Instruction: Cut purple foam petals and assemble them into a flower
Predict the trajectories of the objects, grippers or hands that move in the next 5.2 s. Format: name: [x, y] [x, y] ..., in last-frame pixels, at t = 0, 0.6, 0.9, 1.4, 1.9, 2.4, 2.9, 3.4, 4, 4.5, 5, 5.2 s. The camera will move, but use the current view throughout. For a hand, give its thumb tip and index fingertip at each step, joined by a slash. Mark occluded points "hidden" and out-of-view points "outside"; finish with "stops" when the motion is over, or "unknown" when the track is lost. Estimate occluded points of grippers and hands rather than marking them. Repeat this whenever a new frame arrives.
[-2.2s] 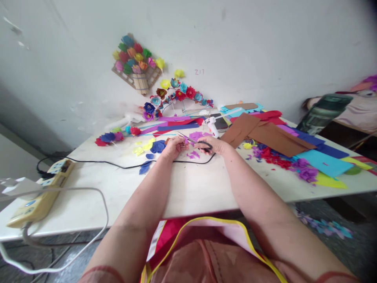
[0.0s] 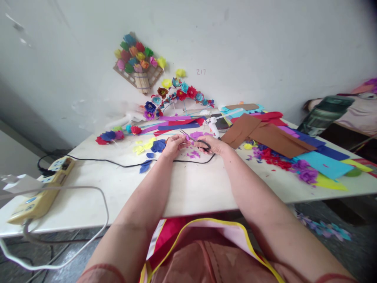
black-handled scissors: [196, 141] [196, 140] [197, 140] [196, 147] stops
small purple foam petal piece: [186, 141] [186, 141] [187, 140] [189, 140] [192, 140] stops
left hand: [187, 136]/[185, 139] [187, 136]/[184, 139] [188, 137]/[186, 139] [190, 138]/[187, 140] [193, 140]/[190, 143] stops
right hand: [191, 146]/[199, 147] [193, 146]/[196, 143] [195, 144]/[199, 143] [198, 147]/[198, 146] [195, 138]/[195, 141] [193, 141]/[195, 142] stops

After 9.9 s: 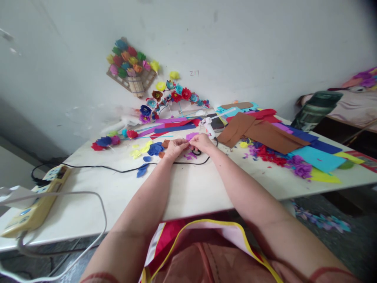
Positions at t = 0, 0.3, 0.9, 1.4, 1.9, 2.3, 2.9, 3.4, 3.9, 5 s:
black-handled scissors: [194, 150] [194, 150] [194, 150] [194, 150] [194, 150] [194, 150] [194, 150] [194, 150] [194, 145] [199, 134]
small purple foam petal piece: [189, 142] [188, 142] [188, 141] [188, 141] [189, 141] [186, 142] [174, 144] stops
left hand: [190, 143]/[189, 144] [188, 143]/[188, 140] [189, 142]/[186, 137] [192, 144]/[189, 138] [189, 139]/[186, 142] [189, 142]/[186, 143] [176, 136]/[175, 140] [170, 143]/[168, 144] [171, 142]/[176, 139] [185, 145]/[186, 145]
right hand: [190, 143]/[189, 147] [190, 144]/[190, 148] [190, 142]/[191, 144] [190, 141]/[192, 144] [191, 138]/[193, 142] [189, 137]/[191, 143] [195, 133]/[195, 138] [202, 137]/[198, 134] [196, 145]/[195, 142] [201, 140]/[196, 134]

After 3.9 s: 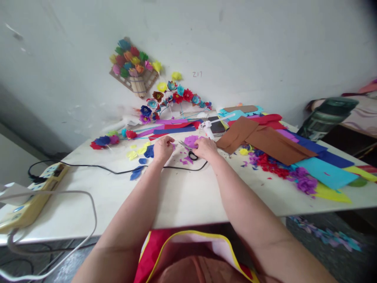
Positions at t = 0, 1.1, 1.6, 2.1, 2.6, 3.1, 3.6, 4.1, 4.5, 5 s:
black-handled scissors: [190, 150] [197, 139] [201, 142] [204, 148] [204, 148] [204, 148] hidden hidden hidden hidden
purple foam square: [191, 141] [191, 141] [191, 141] [191, 141] [188, 143] [187, 143] [182, 143] stops
left hand: [169, 145]/[174, 142] [183, 148]/[184, 148] [185, 152]/[191, 149] [188, 153]/[189, 151] [187, 152]/[189, 151] [189, 152]/[188, 154] [190, 144]/[185, 144] [188, 144]/[183, 146] [187, 146]/[183, 146] [183, 144]/[182, 142]
right hand: [194, 149]/[194, 146] [200, 144]/[195, 137] [203, 147]/[200, 140] [202, 146]/[199, 143] [198, 146]/[198, 147] [200, 142]/[199, 144] [192, 141]/[193, 143] [187, 142]/[189, 142] [189, 145]/[189, 143] [190, 144]/[189, 142]

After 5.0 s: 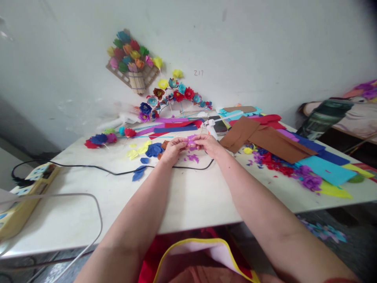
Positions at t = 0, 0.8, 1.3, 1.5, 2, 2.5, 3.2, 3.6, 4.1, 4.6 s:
left hand: [188, 143]/[186, 141] [185, 141]/[186, 142] [189, 145]/[188, 138] [190, 146]/[190, 139] [195, 141]/[189, 148] [192, 140]/[188, 147] [192, 140]/[188, 149] [193, 144]/[189, 148] [194, 143]/[188, 149] [188, 138]/[188, 142]
right hand: [194, 143]/[193, 140] [194, 137]/[194, 141] [189, 137]/[193, 143] [187, 142]/[195, 146] [193, 144]/[196, 146] [191, 141]/[196, 146] stops

